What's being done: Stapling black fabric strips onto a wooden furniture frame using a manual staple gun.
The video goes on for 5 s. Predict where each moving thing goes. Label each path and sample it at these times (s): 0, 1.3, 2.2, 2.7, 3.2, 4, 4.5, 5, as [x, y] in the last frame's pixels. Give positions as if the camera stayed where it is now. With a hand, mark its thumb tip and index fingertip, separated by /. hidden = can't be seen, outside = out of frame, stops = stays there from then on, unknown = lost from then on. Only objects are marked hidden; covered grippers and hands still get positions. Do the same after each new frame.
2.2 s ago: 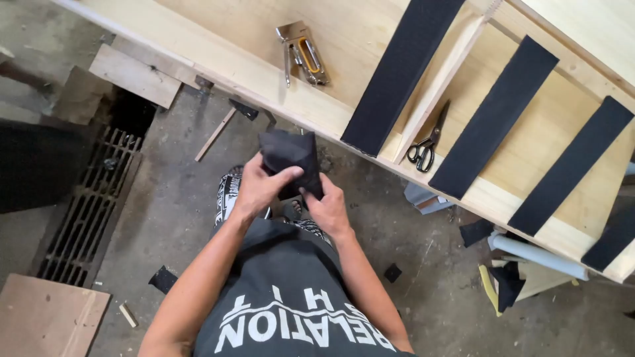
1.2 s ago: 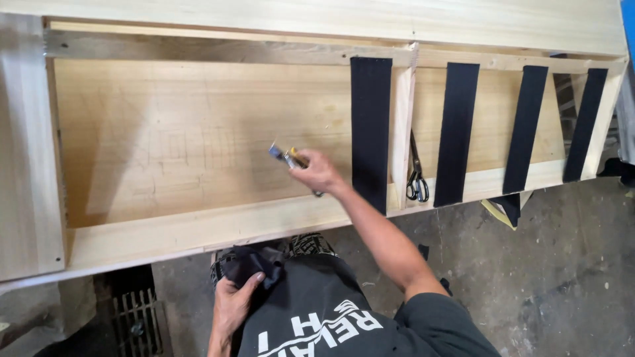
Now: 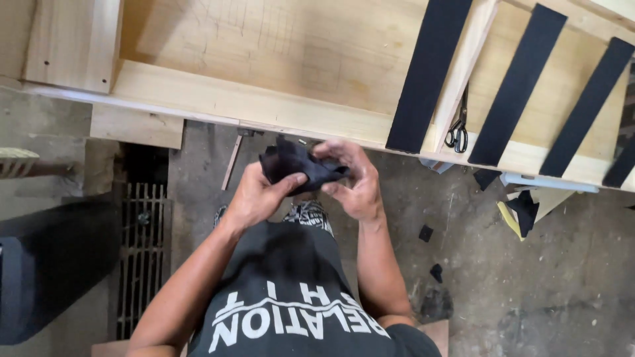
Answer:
black fabric strip: [301, 167] [371, 218] [375, 215] [374, 212] [375, 206] [350, 194] [326, 212] [304, 225]
left hand: [305, 178]/[304, 169] [349, 205]/[355, 208] [368, 213]/[377, 211] [367, 213]/[376, 213] [374, 234]/[375, 209] [332, 182]/[334, 184] [317, 222]/[319, 222] [298, 274]/[297, 271]
right hand: [320, 190]/[329, 140] [374, 231]/[381, 234] [385, 212]/[390, 217] [381, 210]/[389, 215] [385, 205]/[393, 210] [388, 183]/[385, 185] [359, 225]/[358, 224] [337, 279]/[336, 278]

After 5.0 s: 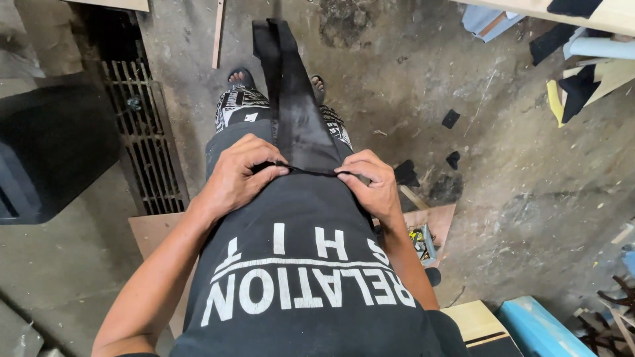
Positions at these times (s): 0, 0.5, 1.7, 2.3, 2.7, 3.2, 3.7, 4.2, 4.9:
black fabric strip: [295, 104] [297, 110] [242, 85] [138, 49] outside outside outside outside outside
left hand: [287, 167]/[286, 164] [284, 160]/[270, 169] [230, 131]/[229, 130] [29, 33]/[46, 72] outside unknown
right hand: [339, 173]/[338, 171] [340, 164]/[341, 175] [279, 133]/[277, 133] [240, 5]/[247, 37] outside unknown

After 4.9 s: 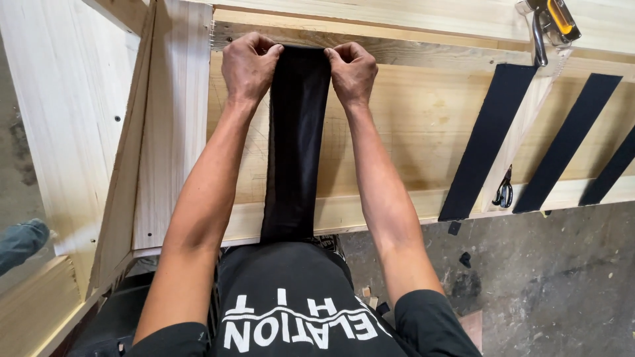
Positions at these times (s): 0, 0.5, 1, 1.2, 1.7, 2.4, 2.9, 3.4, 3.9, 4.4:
left hand: [280, 47]/[276, 51] [281, 46]/[275, 50] [277, 44]/[274, 48] [276, 45]/[272, 46] [278, 47]/[275, 50] [278, 46]/[275, 52] [276, 45]/[273, 52] [266, 32]/[275, 38] [288, 56]/[286, 57] [311, 87]/[319, 49]
right hand: [326, 49]/[330, 56] [325, 49]/[330, 55] [322, 47]/[328, 57] [323, 49]/[328, 55] [323, 49]/[328, 56] [323, 49]/[328, 58] [324, 48]/[328, 58] [325, 47]/[331, 58] [324, 45]/[330, 56] [356, 43]/[357, 54]

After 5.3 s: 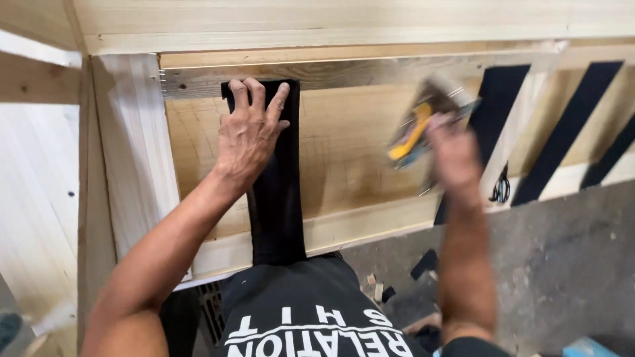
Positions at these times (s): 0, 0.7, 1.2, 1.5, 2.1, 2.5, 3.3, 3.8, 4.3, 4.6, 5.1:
black fabric strip: [276, 178] [266, 162] [263, 149] [263, 149] [244, 168] [240, 165] [241, 163] [240, 163] [247, 158] stops
metal staple gun with yellow grip: [429, 122] outside outside [233, 43] outside outside outside outside outside outside outside
left hand: [285, 123]/[282, 88] [277, 125]/[276, 77] [254, 110]/[275, 76] [263, 128]/[259, 77] [236, 125]/[226, 83] [233, 126]/[219, 82] [227, 124]/[215, 84] [228, 123]/[224, 86] [229, 126]/[223, 86] stops
right hand: [436, 136]/[430, 125] [290, 112]/[298, 131] [292, 112]/[302, 137] [299, 146]/[312, 158] [244, 120]/[258, 134] [236, 117]/[249, 127] [244, 133]/[258, 140] [236, 111]/[247, 125] [263, 123]/[271, 139] [260, 116]/[271, 133] [273, 124]/[282, 141]

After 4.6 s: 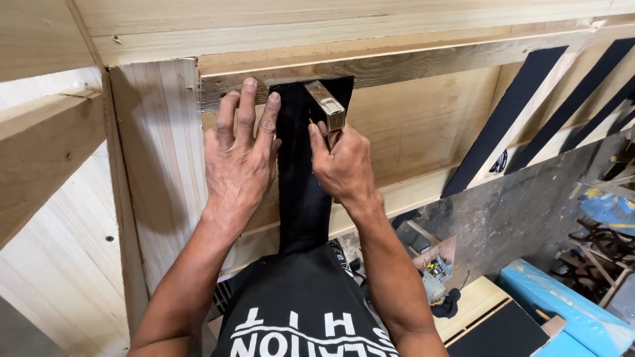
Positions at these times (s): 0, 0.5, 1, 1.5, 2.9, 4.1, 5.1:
black fabric strip: [302, 174] [306, 172] [306, 173] [309, 169] [305, 175] [316, 228] [334, 260]
metal staple gun with yellow grip: [325, 111] [342, 123] [341, 109] [355, 114] [520, 35] hidden hidden
left hand: [272, 136]/[275, 96] [275, 138]/[276, 97] [275, 141]/[275, 98] [275, 140]/[275, 97] [295, 214]/[292, 209] [293, 262]/[283, 254] [324, 287]/[324, 289]
right hand: [313, 125]/[323, 143] [332, 138]/[340, 155] [327, 122]/[334, 143] [342, 128]/[349, 142] outside [342, 273]/[343, 266] [337, 300]/[333, 297]

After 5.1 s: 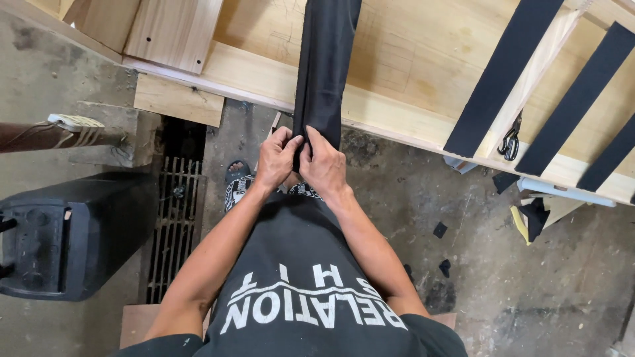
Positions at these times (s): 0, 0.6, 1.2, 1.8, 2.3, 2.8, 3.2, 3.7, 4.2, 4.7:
black fabric strip: [322, 71] [323, 76] [321, 74] [318, 73] [314, 74] [307, 65] [306, 67] [312, 34] [308, 50] [302, 68]
left hand: [297, 137]/[297, 142] [294, 138]/[299, 141] [290, 139]/[303, 139] [290, 139]/[290, 149] [281, 134]/[282, 145] [269, 130]/[270, 136] [270, 128]/[272, 134] [270, 121]/[271, 125] [267, 123]/[268, 131] [266, 127]/[267, 135]
right hand: [307, 145]/[305, 128] [306, 161]/[303, 143] [299, 159]/[293, 151] [293, 162]/[287, 161] [314, 122]/[312, 125] [301, 130]/[300, 131] [300, 131]/[299, 133] [291, 127]/[301, 129] [295, 128]/[294, 134] [296, 131]/[295, 137]

